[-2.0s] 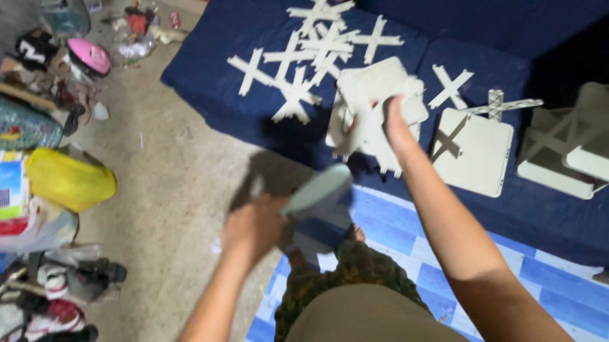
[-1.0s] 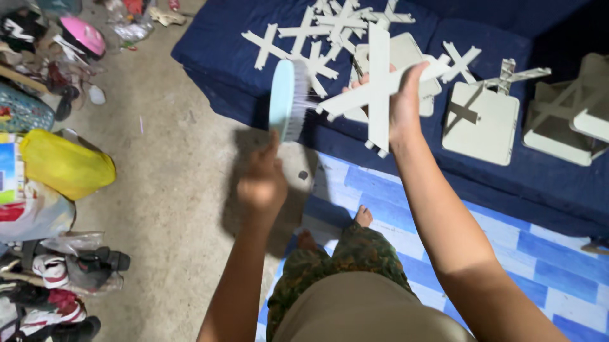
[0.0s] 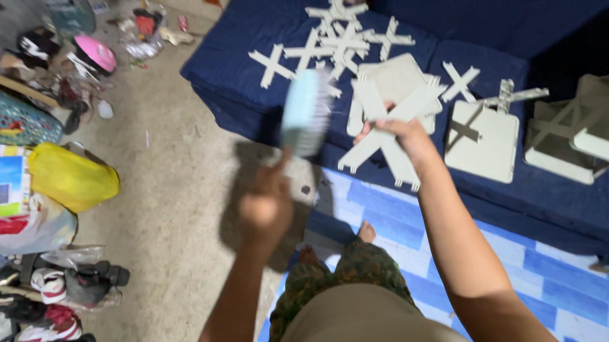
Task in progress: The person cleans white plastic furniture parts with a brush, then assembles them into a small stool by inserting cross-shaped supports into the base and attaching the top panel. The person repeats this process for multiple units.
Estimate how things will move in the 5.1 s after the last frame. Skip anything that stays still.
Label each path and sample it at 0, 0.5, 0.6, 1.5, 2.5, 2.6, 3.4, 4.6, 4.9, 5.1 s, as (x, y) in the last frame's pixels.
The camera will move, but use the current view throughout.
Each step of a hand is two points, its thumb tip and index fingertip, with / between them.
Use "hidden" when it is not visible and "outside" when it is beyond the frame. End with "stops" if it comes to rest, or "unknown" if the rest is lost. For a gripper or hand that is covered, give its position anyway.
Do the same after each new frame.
light blue hand brush: (303, 119) (336, 123) (343, 125) (385, 158) (471, 143) (508, 110) (484, 83) (402, 95) stops
white cross-shaped support: (385, 130) (366, 138) (362, 140) (399, 131) (506, 123) (467, 148) (501, 148) (497, 233) (491, 236) (481, 236)
white square base panel with supports: (481, 142) (481, 142) (481, 142) (481, 142) (481, 142) (481, 142) (481, 142) (449, 197) (437, 201) (434, 198)
left hand: (286, 181)/(287, 150) (317, 179)/(315, 155) (329, 184)/(327, 155) (350, 203)/(355, 173) (395, 185)/(416, 158) (434, 157)/(451, 131) (415, 132)/(435, 110) (417, 208)/(397, 189) (392, 205)/(385, 193) (389, 201)/(384, 190)
right hand: (381, 124)/(371, 116) (369, 131)/(355, 124) (371, 122)/(354, 124) (427, 121)/(390, 108) (506, 132)/(492, 104) (459, 144)/(452, 126) (498, 164)/(486, 133) (502, 231)/(496, 233) (495, 235)/(487, 237) (482, 236)/(477, 237)

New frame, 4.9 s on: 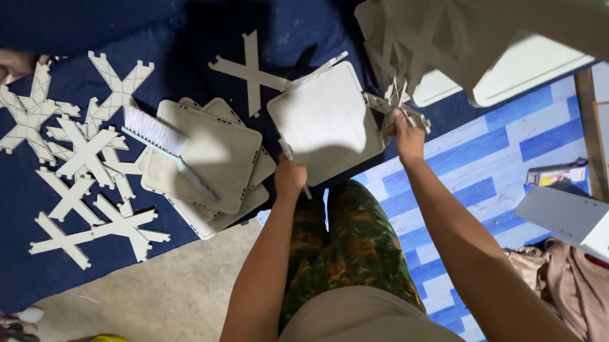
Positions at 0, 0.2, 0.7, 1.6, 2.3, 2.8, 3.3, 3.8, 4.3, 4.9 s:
white cross-shaped support: (396, 107) (388, 113) (373, 115) (363, 122) (366, 122) (368, 124) (366, 126) (363, 130) (381, 124) (356, 129)
white square base panel with supports: (325, 123) (321, 129) (309, 130) (305, 134) (303, 131) (302, 133) (301, 133) (303, 133) (303, 132) (297, 135)
left hand: (298, 162)/(283, 152) (291, 166)/(278, 157) (282, 170)/(277, 165) (277, 172)/(269, 168) (276, 169)/(267, 163) (275, 172)/(266, 166) (274, 170)/(260, 161) (274, 172)/(267, 162) (286, 161)/(251, 154) (369, 129)/(348, 120)
right hand: (397, 109)/(395, 106) (388, 117)/(387, 112) (379, 123)/(377, 118) (370, 126)/(373, 114) (374, 127)/(369, 143) (375, 129)/(370, 141) (373, 133)/(369, 146) (369, 139)/(369, 135) (385, 132)/(379, 145) (370, 147)/(367, 138)

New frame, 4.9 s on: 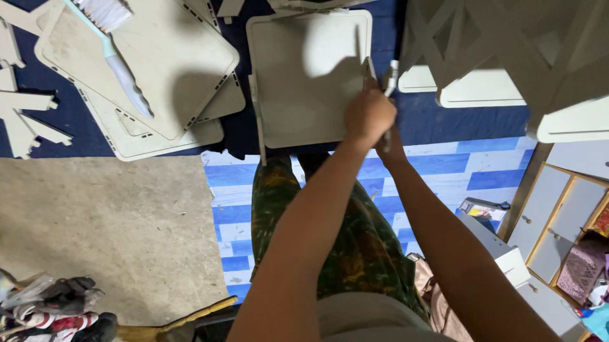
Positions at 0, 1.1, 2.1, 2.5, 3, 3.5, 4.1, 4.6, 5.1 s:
white cross-shaped support: (383, 95) (312, 128) (124, 93) (145, 71) (139, 59) stops
white cross-shaped support: outside outside outside outside outside outside outside outside (391, 123)
white square base panel with supports: (309, 79) (307, 82) (381, 82) (386, 81) (379, 82) (377, 73) (375, 40) (393, 70) (411, 86)
white cross-shaped support: (8, 103) (8, 103) (8, 103) (8, 103) (75, 96) (28, 95) stops
left hand: (392, 102)/(369, 84) (316, 124)/(323, 93) (201, 85)/(204, 78) (193, 81)/(190, 76) (129, 129)/(113, 126) (154, 49)/(141, 26) outside (250, 10)/outside (350, 121)/(374, 102)
right hand: (375, 122)/(374, 112) (366, 126)/(361, 118) (462, 111)/(464, 98) (451, 131)/(457, 121) (443, 146)/(445, 139) (433, 145)/(437, 138) (422, 139)/(424, 131) (423, 115)/(419, 105) (437, 107)/(430, 93)

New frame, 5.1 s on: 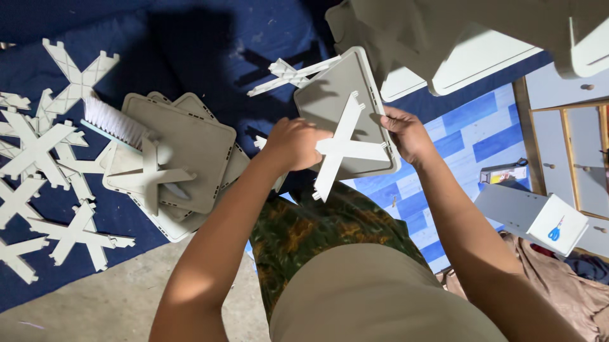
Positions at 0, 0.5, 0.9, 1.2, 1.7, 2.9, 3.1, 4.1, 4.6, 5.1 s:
white cross-shaped support: (341, 147) (350, 142) (344, 147) (321, 161) (306, 158) (304, 156) (297, 148) (255, 113) (316, 124) (360, 162)
white square base panel with supports: (347, 114) (357, 112) (351, 113) (341, 123) (328, 121) (332, 122) (323, 116) (279, 91) (267, 127) (311, 132)
left hand: (317, 155)/(329, 134) (319, 148)/(334, 137) (328, 148)/(322, 140) (337, 137)/(325, 134) (330, 129)/(323, 129) (335, 183)/(332, 198) (315, 157)/(328, 169) (315, 116)/(320, 118) (344, 138)/(328, 123) (193, 201)/(193, 196)
right hand: (382, 117)/(373, 108) (378, 119)/(372, 99) (368, 115)/(362, 96) (355, 112)/(346, 108) (339, 93)/(326, 71) (337, 138)/(330, 115) (339, 134)/(330, 113) (349, 98)/(332, 73) (345, 116)/(344, 116) (350, 178)/(350, 182)

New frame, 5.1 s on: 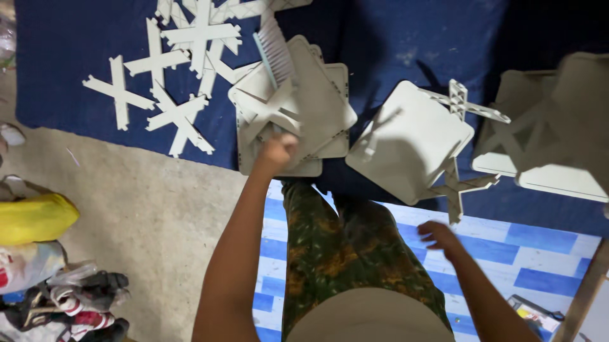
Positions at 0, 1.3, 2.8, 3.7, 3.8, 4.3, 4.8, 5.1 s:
light blue hand brush: (276, 66) (276, 75) (195, 188) (278, 257) (321, 250) (234, 215) (221, 237) (347, 241)
white square panel: (294, 100) (291, 102) (288, 226) (291, 250) (284, 251) (310, 250) (313, 253) (313, 255)
left hand: (295, 145)/(296, 141) (277, 115)/(267, 108) (206, 284)/(191, 274) outside outside/(277, 340) (230, 305)/(211, 291) (199, 331)/(185, 318) (277, 317)/(278, 299)
right hand: (421, 222)/(415, 226) (346, 125)/(354, 118) (350, 216)/(341, 200) (371, 265)/(372, 249) (359, 269)/(359, 248) (426, 276)/(418, 243) (427, 275)/(414, 242) (415, 268)/(408, 246)

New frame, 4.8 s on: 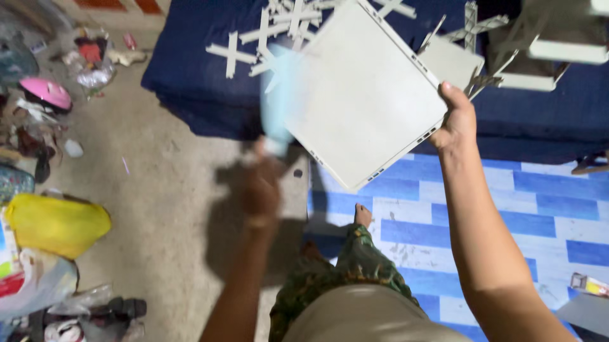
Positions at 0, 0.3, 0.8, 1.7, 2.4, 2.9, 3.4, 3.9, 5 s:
light blue hand brush: (278, 105) (374, 130) (386, 152) (273, 160) (265, 127) (318, 176) (362, 159) (333, 115) (294, 172)
white square panel: (360, 93) (357, 104) (353, 124) (377, 101) (380, 87) (387, 74) (379, 70) (343, 109) (368, 88)
left hand: (262, 148)/(256, 125) (321, 175)/(323, 154) (322, 165)/(338, 157) (246, 175)/(252, 164) (240, 164)/(238, 146) (275, 203)/(276, 190) (315, 184)/(316, 168) (308, 152)/(309, 140) (278, 206)/(277, 195)
right hand: (447, 77)/(432, 70) (436, 88)/(428, 86) (425, 91)/(418, 92) (461, 81)/(451, 77) (477, 77)/(464, 69) (484, 71)/(471, 66) (465, 74)/(453, 66) (422, 98)/(403, 94) (453, 84)/(444, 81)

